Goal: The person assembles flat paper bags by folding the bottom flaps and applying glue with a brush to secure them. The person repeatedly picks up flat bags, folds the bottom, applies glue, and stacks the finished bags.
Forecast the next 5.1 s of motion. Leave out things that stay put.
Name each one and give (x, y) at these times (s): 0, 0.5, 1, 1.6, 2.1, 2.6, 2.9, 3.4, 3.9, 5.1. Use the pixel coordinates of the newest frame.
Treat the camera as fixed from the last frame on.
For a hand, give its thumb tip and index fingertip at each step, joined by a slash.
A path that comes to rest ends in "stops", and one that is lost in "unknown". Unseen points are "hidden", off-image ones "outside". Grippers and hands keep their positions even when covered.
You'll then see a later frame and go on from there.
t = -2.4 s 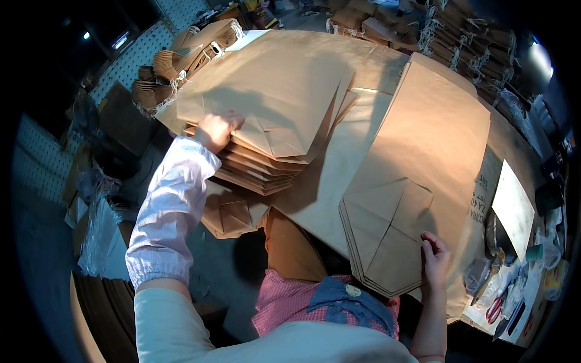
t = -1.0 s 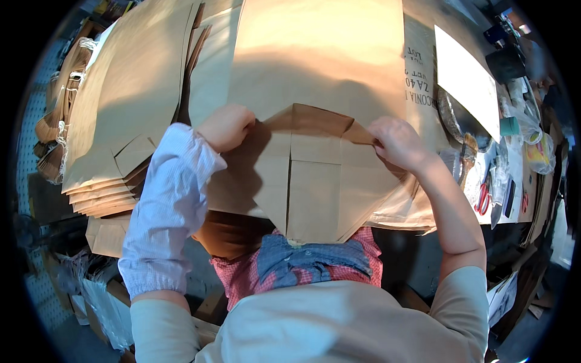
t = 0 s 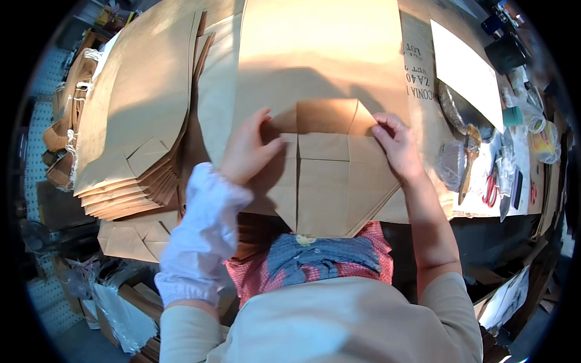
brown paper bag: (320, 91) (324, 91) (317, 91) (322, 90) (322, 92) (322, 90) (324, 93) (333, 78) (339, 72) (316, 96)
wooden-handled glue brush: (471, 152) (471, 152) (471, 152) (471, 152) (471, 152) (471, 152) (471, 152) (470, 154) (486, 122) (360, 166)
left hand: (285, 140)/(273, 110) (276, 132)/(289, 125) (303, 105)/(296, 100) (320, 187)/(317, 184) (277, 166)/(285, 140) (282, 175)/(297, 156) (284, 180)/(289, 168) (294, 187)/(289, 160) (281, 207)/(284, 162) (302, 200)/(299, 128)
right hand: (371, 138)/(369, 123) (305, 143)/(309, 140) (328, 124)/(323, 110) (360, 175)/(353, 157) (381, 189)/(374, 158) (379, 205)/(382, 194) (370, 169)/(379, 168) (466, 189)/(461, 172) (485, 117)/(485, 120) (351, 155)/(350, 158)

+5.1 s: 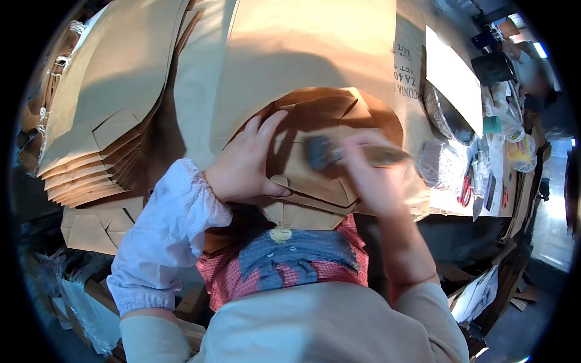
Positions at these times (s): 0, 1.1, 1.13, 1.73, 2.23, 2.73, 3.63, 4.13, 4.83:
brown paper bag: (310, 77) (306, 77) (305, 78) (309, 79) (313, 76) (309, 76) (310, 89) (305, 85) (314, 85)
wooden-handled glue brush: (350, 154) (394, 150) (376, 154) (379, 171) (351, 102) (330, 110) (334, 240) (297, 232) (337, 247)
left hand: (282, 188)/(287, 109) (268, 143)/(262, 140) (268, 140)/(263, 137) (273, 131)/(264, 125) (291, 144)/(290, 144) (274, 142)/(264, 109) (272, 150)/(273, 114) (276, 135)/(280, 119) (273, 134)/(281, 117)
right hand: (341, 142)/(339, 146) (388, 145)/(385, 143) (381, 149)/(378, 147) (374, 163)/(374, 166) (378, 117)/(359, 102) (351, 113)/(339, 103) (335, 248)/(331, 239) (304, 238)/(298, 230) (334, 254)/(333, 243)

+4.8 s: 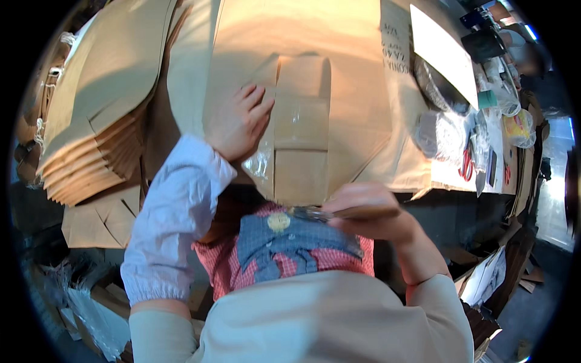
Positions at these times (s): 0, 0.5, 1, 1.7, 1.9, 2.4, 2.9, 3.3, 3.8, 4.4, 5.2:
brown paper bag: (300, 64) (295, 54) (291, 47) (301, 48) (293, 48) (295, 60) (296, 65) (296, 62) (295, 60) (288, 45) (102, 90)
wooden-handled glue brush: (336, 213) (350, 60) (299, 57) (446, 113) (446, 118) stops
left hand: (263, 114)/(271, 98) (260, 121)/(267, 100) (263, 124)/(256, 111) (248, 105)/(251, 94) (238, 98)/(244, 83) (239, 153)/(257, 128) (242, 176)/(261, 159) (253, 128)/(246, 127) (267, 115)/(251, 110) (297, 151)/(290, 113) (81, 158)/(83, 147)
right hand: (334, 225)/(332, 213) (342, 60)/(345, 64) (291, 60)/(297, 59) (419, 140)/(418, 127) (349, 102)/(351, 100) (359, 152)/(340, 129) (344, 181)/(339, 164) (344, 133)/(348, 134) (331, 121)/(345, 123) (348, 123)/(359, 99) (334, 120)/(329, 113)

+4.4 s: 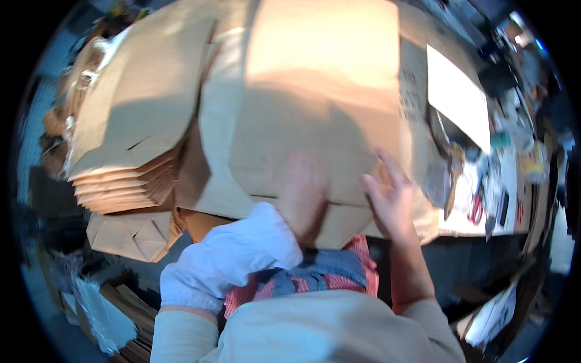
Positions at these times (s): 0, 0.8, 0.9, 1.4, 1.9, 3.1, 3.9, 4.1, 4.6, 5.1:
brown paper bag: (320, 95) (151, 104) (152, 106) (154, 87) stops
brown paper bag: hidden (324, 84) (324, 84) (331, 100) (327, 101) (332, 106) (327, 109) (328, 114) (331, 112) (329, 105)
left hand: (318, 197)/(316, 162) (119, 166)/(122, 157) (117, 167)/(123, 155) (299, 141)/(293, 119) (275, 162)/(275, 153) (287, 148)/(298, 140) (318, 120)/(310, 116) (328, 158)/(326, 156) (289, 173)/(290, 166) (275, 184)/(289, 155)
right hand: (365, 179)/(378, 155) (355, 171)/(351, 164) (356, 175)/(351, 169) (364, 157)/(373, 141) (376, 176)/(371, 165) (308, 160)/(314, 157) (339, 208)/(341, 199) (355, 215)/(362, 183) (394, 200)/(390, 172) (381, 194)/(376, 171)

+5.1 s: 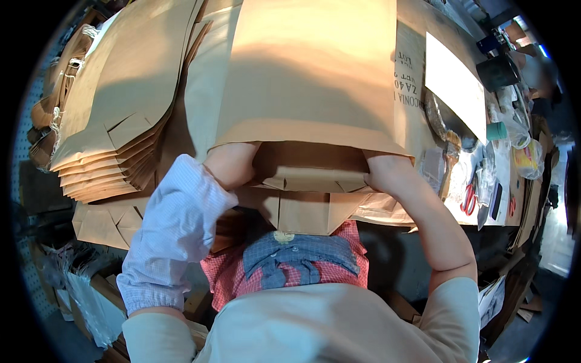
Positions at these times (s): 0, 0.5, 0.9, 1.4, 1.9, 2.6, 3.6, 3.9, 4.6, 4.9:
brown paper bag: (313, 80) (314, 81) (316, 70) (330, 63) (323, 63) (308, 84) (308, 87) stops
wooden-handled glue brush: (451, 159) (451, 159) (448, 157) (472, 132) (480, 134) (364, 146) (394, 150) (326, 156) (401, 116) (350, 111)
left hand: (257, 166)/(271, 135) (271, 158)/(268, 150) (272, 182)/(270, 151) (255, 194)/(265, 139) (269, 195)/(276, 117) (282, 185)/(287, 113) (270, 156)/(266, 153) (273, 144)/(266, 138) (282, 137)/(282, 138) (306, 164)/(311, 160)
right hand: (370, 174)/(364, 150) (352, 167)/(362, 163) (447, 188)/(443, 165) (465, 127)/(464, 128) (494, 128)/(486, 126) (348, 133)/(346, 136) (400, 146)/(397, 141) (319, 148)/(319, 151) (423, 129)/(409, 114) (376, 122)/(356, 108)

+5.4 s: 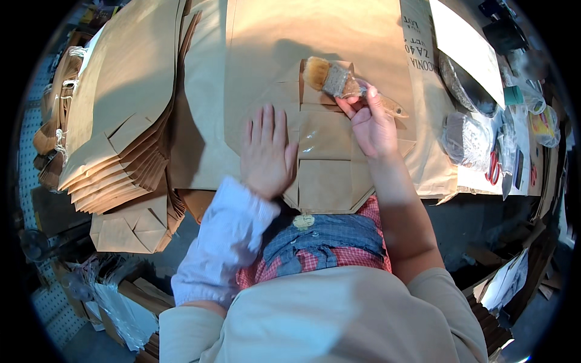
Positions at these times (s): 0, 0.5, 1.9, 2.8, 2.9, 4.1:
brown paper bag: (316, 68) (316, 67) (318, 82) (317, 54) stops
wooden-handled glue brush: (352, 88) (385, 192) (365, 217) (321, 83) (315, 84) (476, 125)
left hand: (292, 143)/(279, 110) (292, 139)/(292, 101) (288, 121)/(297, 103) (289, 132)/(285, 113) (289, 132)/(285, 114) (259, 106)/(264, 95)
right hand: (378, 89)/(355, 81) (385, 198)/(382, 183) (362, 224)/(363, 215) (322, 76)/(323, 75) (315, 77)/(317, 78) (379, 114)/(379, 111)

